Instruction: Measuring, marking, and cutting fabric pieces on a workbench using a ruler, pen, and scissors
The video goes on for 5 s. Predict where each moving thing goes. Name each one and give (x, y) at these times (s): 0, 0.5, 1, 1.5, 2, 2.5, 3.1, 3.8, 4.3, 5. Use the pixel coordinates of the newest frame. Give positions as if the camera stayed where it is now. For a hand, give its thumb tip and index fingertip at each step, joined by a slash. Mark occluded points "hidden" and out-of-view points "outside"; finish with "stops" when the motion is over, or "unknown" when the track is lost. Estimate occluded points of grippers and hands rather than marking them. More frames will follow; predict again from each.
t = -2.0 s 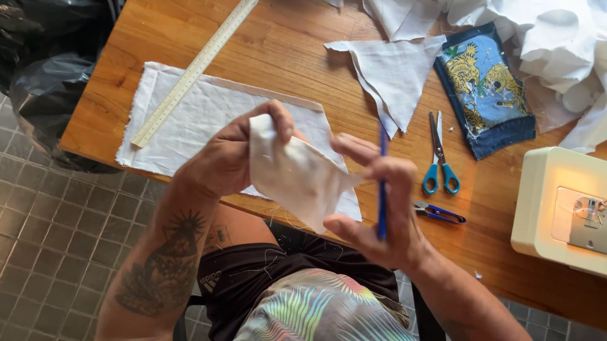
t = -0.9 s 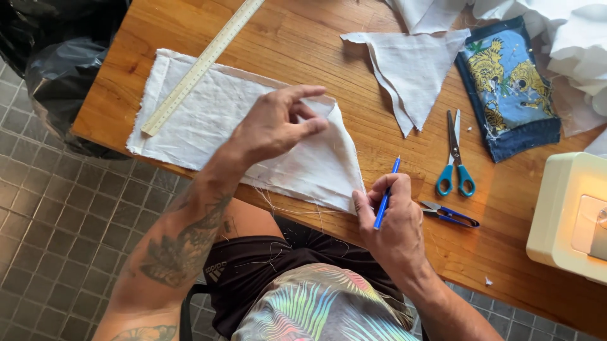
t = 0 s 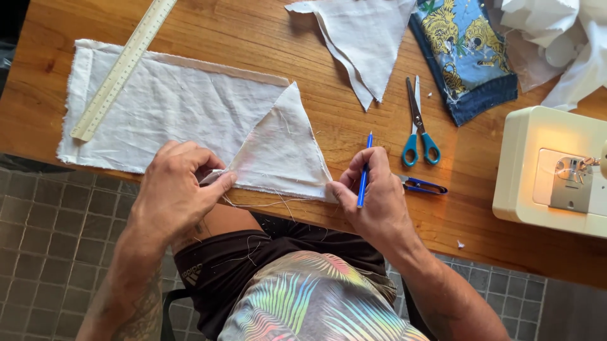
white triangular fabric piece: (285, 156) (281, 156) (284, 156) (283, 157) (285, 160) (283, 159) (275, 157) (271, 155) stops
blue pen: (364, 170) (348, 163) (332, 88) (310, 56) (300, 58) (299, 60) (292, 53) (312, 99) (311, 107) (316, 111)
left hand: (236, 174)/(221, 175) (233, 179)/(222, 179) (232, 176)/(222, 175) (236, 180)/(223, 178) (233, 180)/(224, 178) (230, 183)/(218, 185) (215, 170)/(205, 171) (213, 170)/(205, 174) stops
right hand: (333, 187)/(354, 171) (321, 179)/(336, 162) (302, 102)/(320, 84) (301, 94)/(292, 65) (287, 87)/(287, 74) (292, 90)/(286, 77) (284, 82)/(280, 62) (281, 135)/(301, 106) (278, 141)/(297, 112) (281, 148)/(301, 121)

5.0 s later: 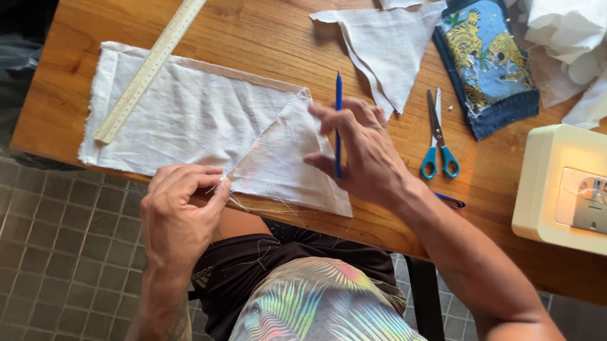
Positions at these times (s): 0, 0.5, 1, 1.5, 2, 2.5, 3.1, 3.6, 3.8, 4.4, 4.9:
white triangular fabric piece: (289, 163) (284, 163) (287, 164) (287, 163) (291, 162) (284, 161) (276, 164) (300, 157) stops
blue pen: (339, 125) (360, 195) (360, 194) (364, 196) (363, 197) (364, 195) (363, 190) (357, 189) (357, 191) (342, 83) (345, 77)
left hand: (228, 179)/(224, 181) (225, 176)/(219, 180) (220, 178)/(215, 179) (254, 149)/(242, 139) (274, 126)/(263, 127) (243, 148)/(230, 141) (212, 176)/(210, 160) (304, 167)/(302, 136) (310, 163)/(306, 126) (309, 166)/(307, 121) (311, 164)/(308, 106)
right hand: (302, 160)/(323, 134) (330, 211)/(344, 205) (332, 210)/(348, 198) (332, 209)/(349, 202) (330, 208)/(348, 204) (329, 205)/(349, 199) (331, 204)/(350, 191) (327, 205)/(345, 189) (327, 204)/(343, 189) (315, 86)/(309, 75) (323, 79)/(326, 78)

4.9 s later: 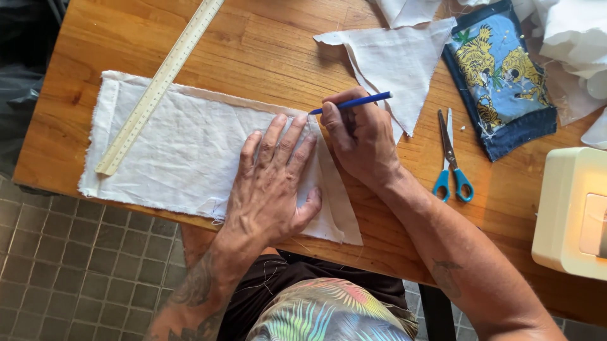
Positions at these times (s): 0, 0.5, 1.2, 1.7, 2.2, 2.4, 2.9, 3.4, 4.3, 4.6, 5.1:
blue pen: (351, 103) (354, 104) (376, 100) (397, 227) (400, 251) (393, 249) (392, 250) (395, 249) (390, 237) (390, 240) (396, 237)
left hand: (317, 191)/(313, 132) (317, 191)/(313, 133) (325, 208)/(312, 137) (331, 227)/(311, 137) (335, 243)/(331, 225) (337, 235)/(330, 232) (342, 231)/(335, 225) (343, 232)/(347, 210) (341, 253)/(341, 235) stops
right hand: (328, 106)/(331, 104) (329, 107)/(330, 104) (348, 98)/(348, 96) (363, 222)/(362, 217) (370, 243)/(371, 244) (366, 243)/(367, 244) (364, 243)/(366, 243) (366, 242)/(368, 242) (360, 232)/(362, 229) (359, 234)/(362, 231) (366, 231)/(368, 227)

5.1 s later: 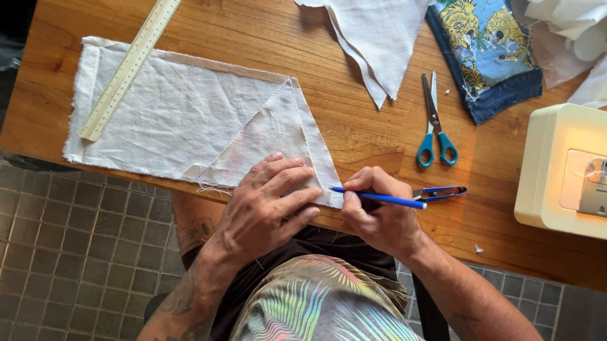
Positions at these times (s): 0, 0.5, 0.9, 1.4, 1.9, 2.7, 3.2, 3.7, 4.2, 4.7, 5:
white triangular fabric piece: (271, 145) (271, 145) (271, 145) (271, 145) (271, 145) (271, 145) (271, 145) (274, 154) (269, 159) outside outside
blue pen: (378, 197) (372, 201) (392, 202) (237, 145) (251, 154) (339, 69) (330, 75) (375, 76) (346, 196) (368, 219) (361, 228)
cream ruler: (133, 63) (133, 63) (133, 63) (133, 63) (133, 63) (133, 63) (133, 63) (133, 63) (133, 63) (133, 63) (161, 11)
left hand: (320, 209)/(321, 193) (317, 209)/(323, 196) (312, 226)/(309, 194) (260, 222)/(229, 179) (249, 217)/(235, 180) (280, 213)/(256, 165) (315, 159)/(292, 116) (281, 135)/(274, 93) (277, 124)/(282, 108) outside (140, 52)/(134, 49)
right hand: (349, 192)/(351, 189) (343, 197)/(346, 195) (354, 192)/(357, 195) (211, 160)/(217, 156) (226, 160)/(227, 155) (310, 69)/(314, 73) (308, 74)/(309, 80) (342, 62)/(343, 55) (326, 198)/(324, 189) (341, 223)/(348, 216) (336, 231)/(341, 225)

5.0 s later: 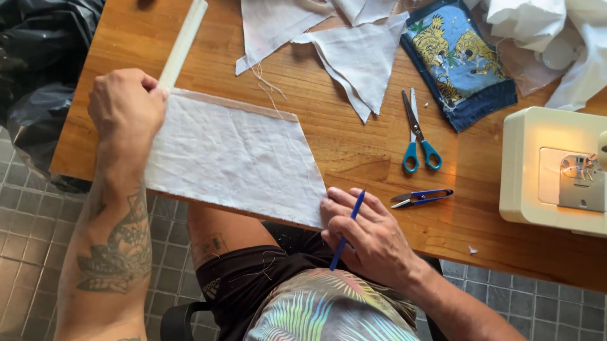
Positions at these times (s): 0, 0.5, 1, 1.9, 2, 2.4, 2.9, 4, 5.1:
blue pen: (347, 230) (388, 253) (351, 265) (353, 267) (354, 267) (353, 267) (339, 150) (344, 212) (342, 221)
cream ruler: (177, 59) (269, 173) (304, 177) (306, 173) (305, 174) (306, 173) (304, 175) stops
left hand: (160, 92)/(156, 89) (258, 154)/(262, 158) (296, 164)/(291, 114) (302, 186)/(287, 105) stops
right hand: (325, 234)/(329, 228) (329, 273)/(362, 237) (316, 279)/(326, 259) (322, 269)/(331, 260) (322, 270)/(331, 260) (323, 271)/(331, 259) (329, 147)/(322, 137) (331, 213)/(327, 203) (330, 218)/(327, 206)

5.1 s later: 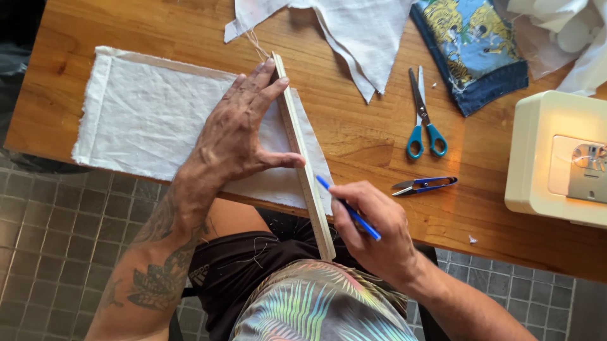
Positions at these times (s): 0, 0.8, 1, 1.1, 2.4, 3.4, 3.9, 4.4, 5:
blue pen: (348, 207) (357, 220) (361, 231) (352, 217) (325, 74) (324, 67) (324, 67) (326, 68) (320, 65)
cream ruler: (303, 157) (301, 157) (301, 157) (301, 158) (253, 150) (246, 134) stops
left hand: (304, 167)/(286, 78) (303, 167)/(284, 79) (303, 167)/(284, 79) (303, 164)/(283, 79) (223, 205)/(208, 197) (202, 188)/(197, 188) (195, 185)/(192, 182) (195, 186)/(194, 185) (205, 183)/(198, 182)
right hand: (335, 204)/(331, 191) (342, 213)/(335, 205) (346, 224)/(340, 213) (334, 226)/(326, 206) (305, 93)/(308, 91) (302, 83)/(305, 79) (302, 83)/(305, 79) (303, 84)/(306, 78) (299, 84)/(299, 77)

